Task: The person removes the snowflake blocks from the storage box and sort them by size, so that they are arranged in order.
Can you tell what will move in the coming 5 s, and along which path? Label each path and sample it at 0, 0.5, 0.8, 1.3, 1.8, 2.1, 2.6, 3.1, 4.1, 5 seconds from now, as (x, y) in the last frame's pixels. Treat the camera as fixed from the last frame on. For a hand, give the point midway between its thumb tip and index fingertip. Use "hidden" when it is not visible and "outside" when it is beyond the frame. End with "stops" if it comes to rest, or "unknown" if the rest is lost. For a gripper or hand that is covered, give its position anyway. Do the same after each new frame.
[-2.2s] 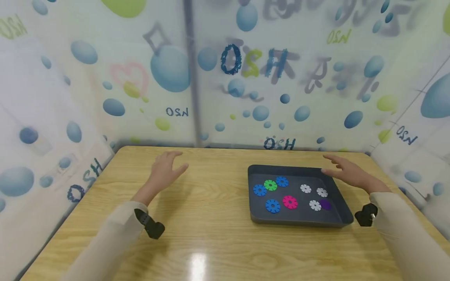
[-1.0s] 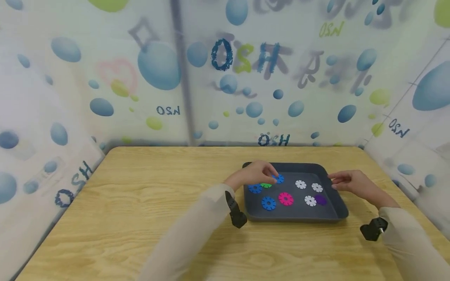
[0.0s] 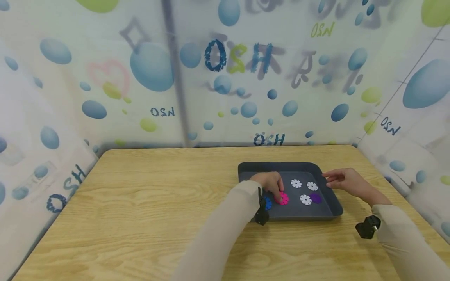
pink snowflake block: (283, 199) (282, 198) (279, 196) (264, 184) (227, 182) (219, 187) (217, 192) (217, 194) hidden (217, 194)
left hand: (278, 197) (277, 197) (274, 192) (259, 180) (221, 178) (214, 183) (213, 189) (213, 188) (265, 194) (263, 203)

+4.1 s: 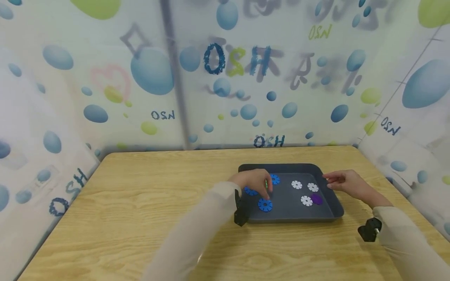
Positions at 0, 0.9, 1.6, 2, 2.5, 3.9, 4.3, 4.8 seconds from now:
blue snowflake block: (265, 205) (266, 206) (261, 202) (249, 190) (213, 190) (200, 198) stops
left hand: (266, 196) (264, 205) (260, 197) (246, 185) (210, 186) (196, 194) (208, 187) (245, 180)

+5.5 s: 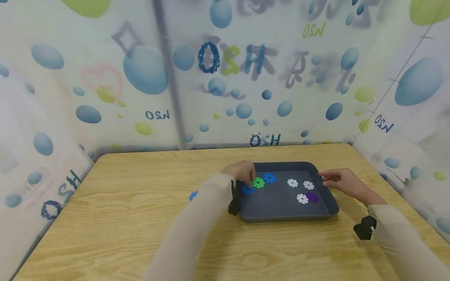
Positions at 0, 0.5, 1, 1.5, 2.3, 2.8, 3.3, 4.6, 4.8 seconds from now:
blue snowflake block: (247, 190) (249, 189) (250, 189) (249, 189) (250, 188) (246, 188) (225, 182) (177, 200) (178, 200)
left hand: (249, 184) (247, 188) (246, 189) (246, 189) (246, 188) (246, 184) (223, 179) (175, 196) (177, 196)

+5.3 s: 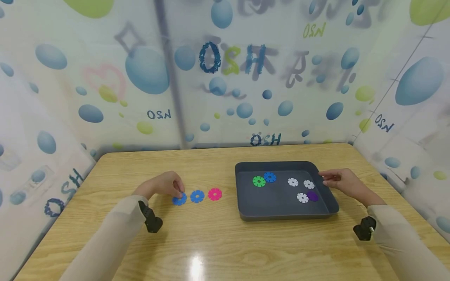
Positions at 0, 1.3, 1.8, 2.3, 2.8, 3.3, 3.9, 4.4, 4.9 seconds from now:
green snowflake block: (259, 181) (259, 181) (259, 181) (260, 181) (260, 180) (256, 179) (221, 172) (177, 185) (158, 198)
left hand: (179, 194) (247, 181) (255, 179) (256, 181) (256, 182) (252, 176) (217, 168) (172, 181) (155, 194)

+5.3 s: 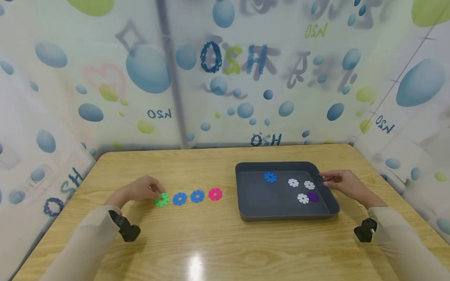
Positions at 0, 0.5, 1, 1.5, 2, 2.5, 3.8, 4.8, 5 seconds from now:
blue snowflake block: (270, 177) (270, 177) (270, 177) (270, 177) (270, 177) (272, 178) (270, 182) (252, 180) (238, 179)
left hand: (159, 196) (161, 194) (199, 181) (242, 175) (261, 176) (267, 178) (266, 183) (247, 176) (234, 176)

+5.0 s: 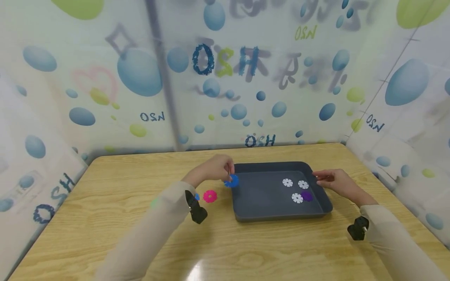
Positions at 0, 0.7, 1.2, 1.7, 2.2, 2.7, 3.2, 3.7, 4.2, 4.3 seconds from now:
blue snowflake block: (231, 180) (186, 193) (149, 198) (138, 206) (140, 206) stops
left hand: (228, 178) (182, 189) (147, 195) (136, 203) (138, 203) (142, 196) (184, 183) (232, 183) (258, 181) (262, 181)

